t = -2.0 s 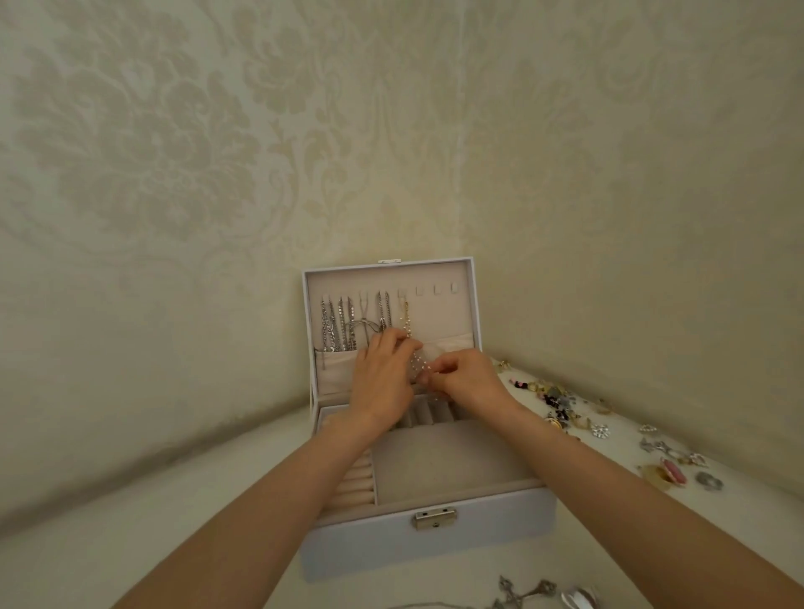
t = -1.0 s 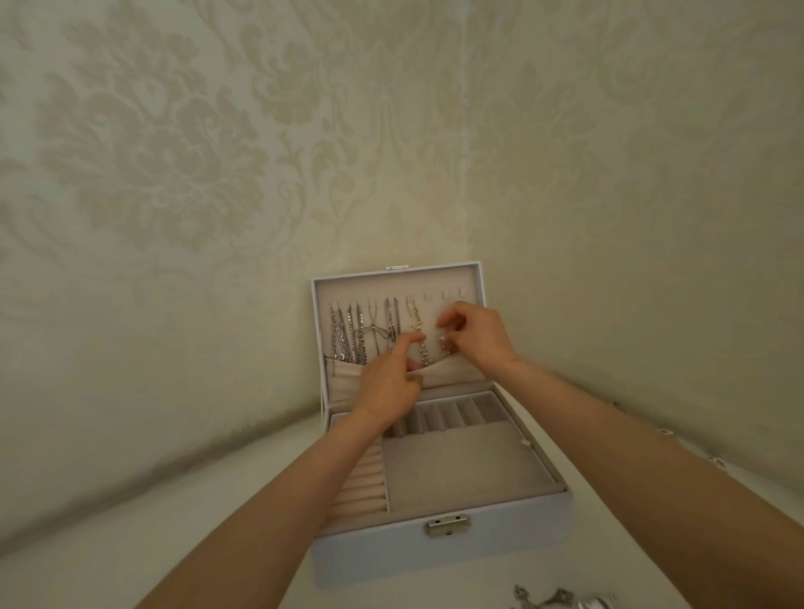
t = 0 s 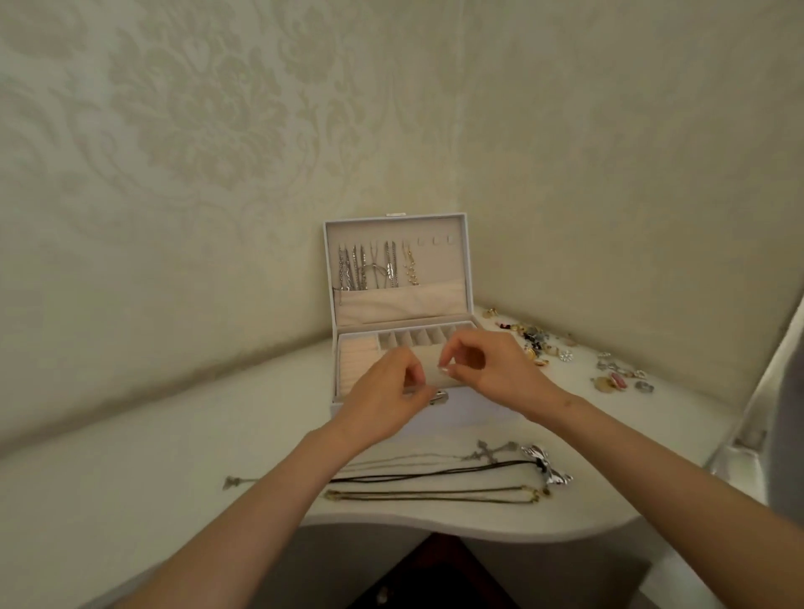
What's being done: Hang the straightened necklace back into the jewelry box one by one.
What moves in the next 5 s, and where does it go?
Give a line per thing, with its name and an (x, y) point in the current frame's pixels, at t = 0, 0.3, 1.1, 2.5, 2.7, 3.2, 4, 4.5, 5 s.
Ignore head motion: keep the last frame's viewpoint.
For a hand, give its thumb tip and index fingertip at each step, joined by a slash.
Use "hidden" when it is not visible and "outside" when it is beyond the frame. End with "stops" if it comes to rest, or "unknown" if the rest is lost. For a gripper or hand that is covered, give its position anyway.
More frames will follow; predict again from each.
silver cross pendant necklace: (486, 453) (486, 453) (482, 447) (482, 387) (481, 360) (469, 349) (451, 357) stops
left hand: (433, 388)/(422, 379) (421, 416)/(429, 409) (474, 442)/(464, 433) (442, 386)/(445, 366) (419, 343)/(425, 344) (404, 259)/(408, 261) (411, 299)/(415, 301) (413, 302)/(414, 305) (414, 293)/(413, 296)
right hand: (445, 370)/(442, 368) (473, 436)/(466, 425) (482, 450)/(477, 433) (486, 386)/(477, 384) (485, 359)/(480, 360) (470, 345)/(467, 343) (421, 306)/(426, 308) (427, 303)/(434, 308) (446, 292)/(450, 300)

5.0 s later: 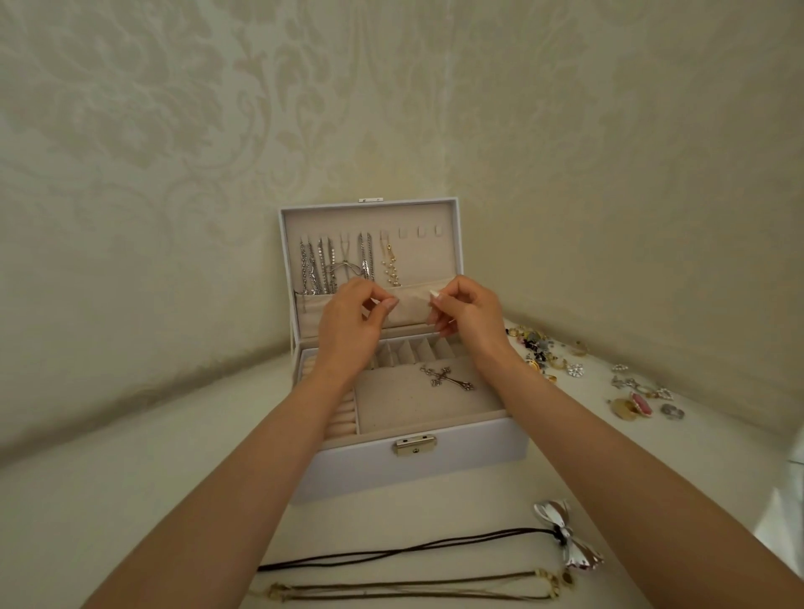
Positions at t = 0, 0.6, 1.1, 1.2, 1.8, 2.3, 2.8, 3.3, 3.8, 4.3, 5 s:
silver cross pendant necklace: (442, 375) (442, 376) (440, 375) (441, 375) (434, 376) (426, 360) (407, 313) (413, 282) (410, 278) (416, 292) (411, 290)
left hand: (394, 299)/(393, 304) (411, 308)/(410, 331) (405, 314)/(414, 320) (405, 312)/(417, 321) (415, 318)/(414, 333) (410, 299)/(413, 307) (409, 256)/(406, 265) (397, 238)/(399, 242) (392, 220)/(390, 234) (394, 235)/(389, 246) (382, 271)/(381, 281)
right hand: (434, 297)/(439, 308) (415, 292)/(430, 305) (399, 315)/(406, 322) (400, 314)/(406, 325) (417, 305)/(427, 310) (403, 310)/(401, 300) (412, 265)/(417, 267) (412, 243)/(416, 245) (410, 223)/(416, 228) (412, 248)/(418, 255) (423, 272)/(425, 273)

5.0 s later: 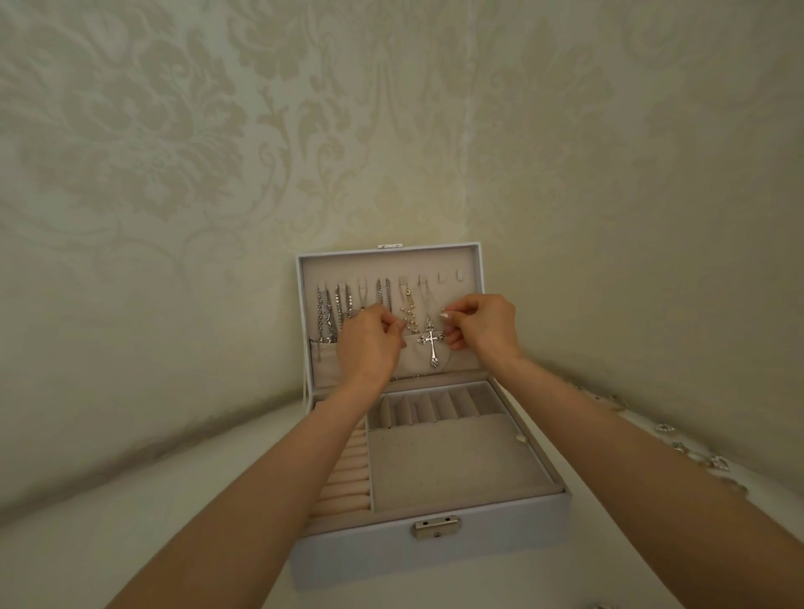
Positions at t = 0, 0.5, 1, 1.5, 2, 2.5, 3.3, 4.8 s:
left hand: (401, 318)/(400, 328) (435, 351)/(437, 357) (432, 340)/(429, 353) (427, 357)/(423, 357) (443, 360)/(438, 352) (411, 370)/(436, 337) (407, 370)/(421, 340) (417, 366)/(425, 343)
right hand: (444, 318)/(446, 320) (435, 339)/(432, 344) (444, 333)/(440, 337) (445, 329)/(441, 338) (434, 341)/(430, 347) (446, 338)/(445, 349) (439, 345)/(435, 346) (444, 330)/(432, 323)

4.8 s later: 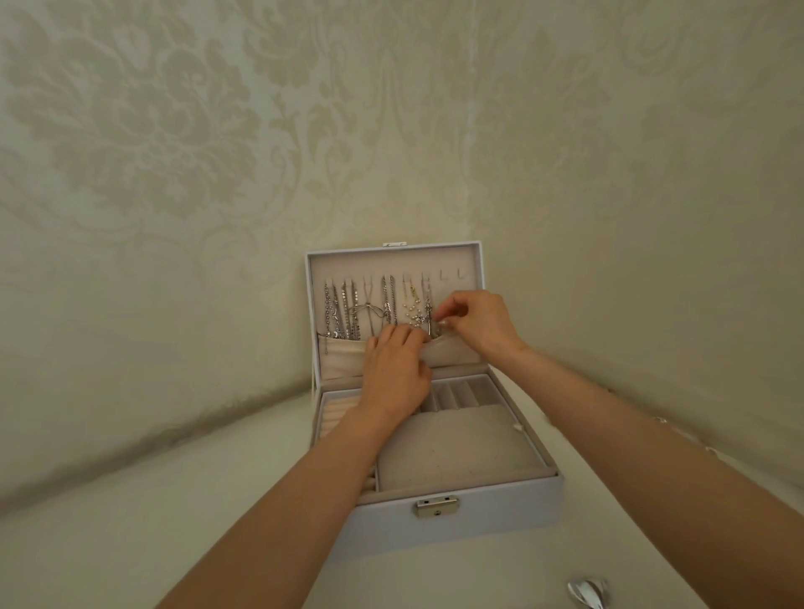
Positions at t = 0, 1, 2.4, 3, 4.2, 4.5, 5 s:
silver cross pendant necklace: (428, 318) (438, 333) stops
black cord necklace with silver bow: (588, 594) (588, 594) (588, 594) (528, 428) (472, 377) (475, 380) (461, 383)
left hand: (420, 360)/(427, 338) (470, 498)/(443, 470) (539, 583)/(522, 566) (515, 393)/(501, 377) (439, 350)/(442, 351) (447, 361)/(446, 355) (447, 352)/(442, 363)
right hand: (445, 325)/(434, 318) (460, 482)/(461, 475) (488, 496)/(478, 504) (505, 397)/(498, 422) (470, 349)/(475, 355) (472, 345)/(475, 354) (463, 352)/(469, 358)

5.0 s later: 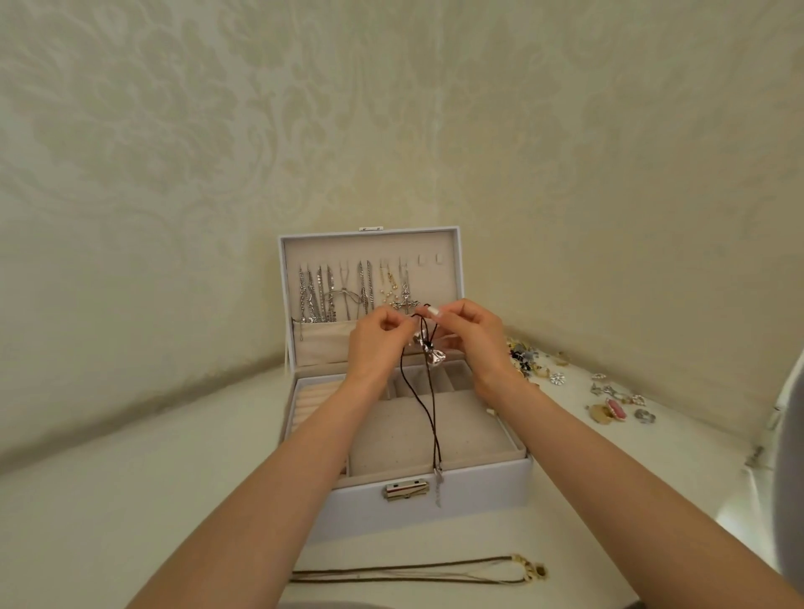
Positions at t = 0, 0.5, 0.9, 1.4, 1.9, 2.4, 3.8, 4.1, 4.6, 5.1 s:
black cord necklace with silver bow: (430, 348) (436, 356) (442, 357) (409, 347) (429, 344) (430, 310) (423, 279) stops
left hand: (416, 318)/(411, 326) (425, 328)/(436, 326) (435, 324)/(441, 325) (404, 304)/(411, 319) (422, 302)/(422, 312) (425, 278)/(422, 282) (413, 255)/(411, 257) (403, 250)/(403, 252) (407, 268)/(406, 269) (408, 288)/(402, 289)
right hand: (429, 317)/(435, 321) (425, 318)/(424, 318) (432, 311)/(419, 299) (447, 304)/(442, 307) (426, 312)/(421, 300) (432, 287)/(437, 287) (432, 258)/(424, 255) (436, 258)/(426, 257) (442, 272)/(433, 271) (439, 289)/(440, 288)

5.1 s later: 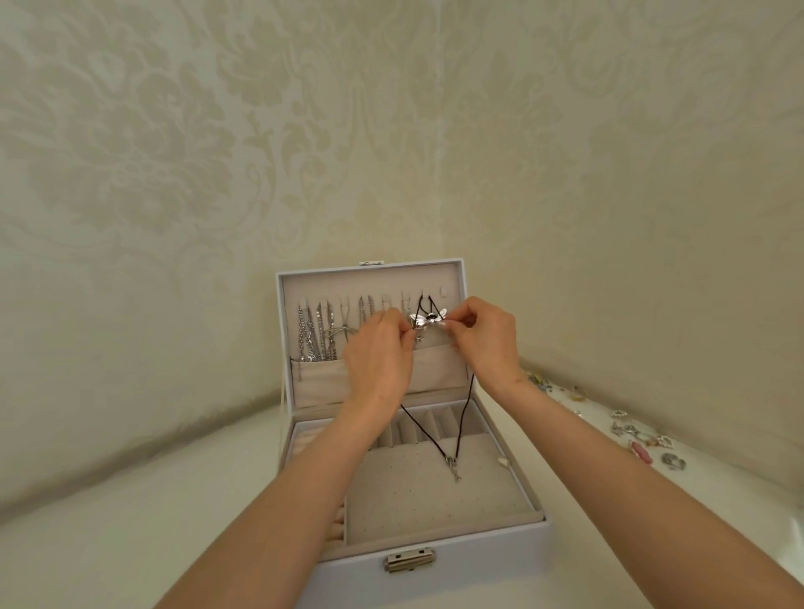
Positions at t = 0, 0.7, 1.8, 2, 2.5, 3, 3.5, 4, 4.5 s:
left hand: (411, 323)/(405, 325) (438, 355)/(440, 357) (418, 366)/(432, 350) (421, 363)/(435, 349) (425, 367)/(430, 347) (417, 363)/(417, 349) (427, 368)/(425, 349) (425, 363)/(422, 346) (431, 396)/(429, 390)
right hand: (444, 323)/(445, 322) (438, 342)/(436, 348) (453, 299)/(448, 311) (433, 309)/(434, 308) (435, 347)/(428, 338) (439, 360)/(433, 347) (456, 367)/(440, 348) (456, 369)/(438, 354) (455, 384)/(437, 373)

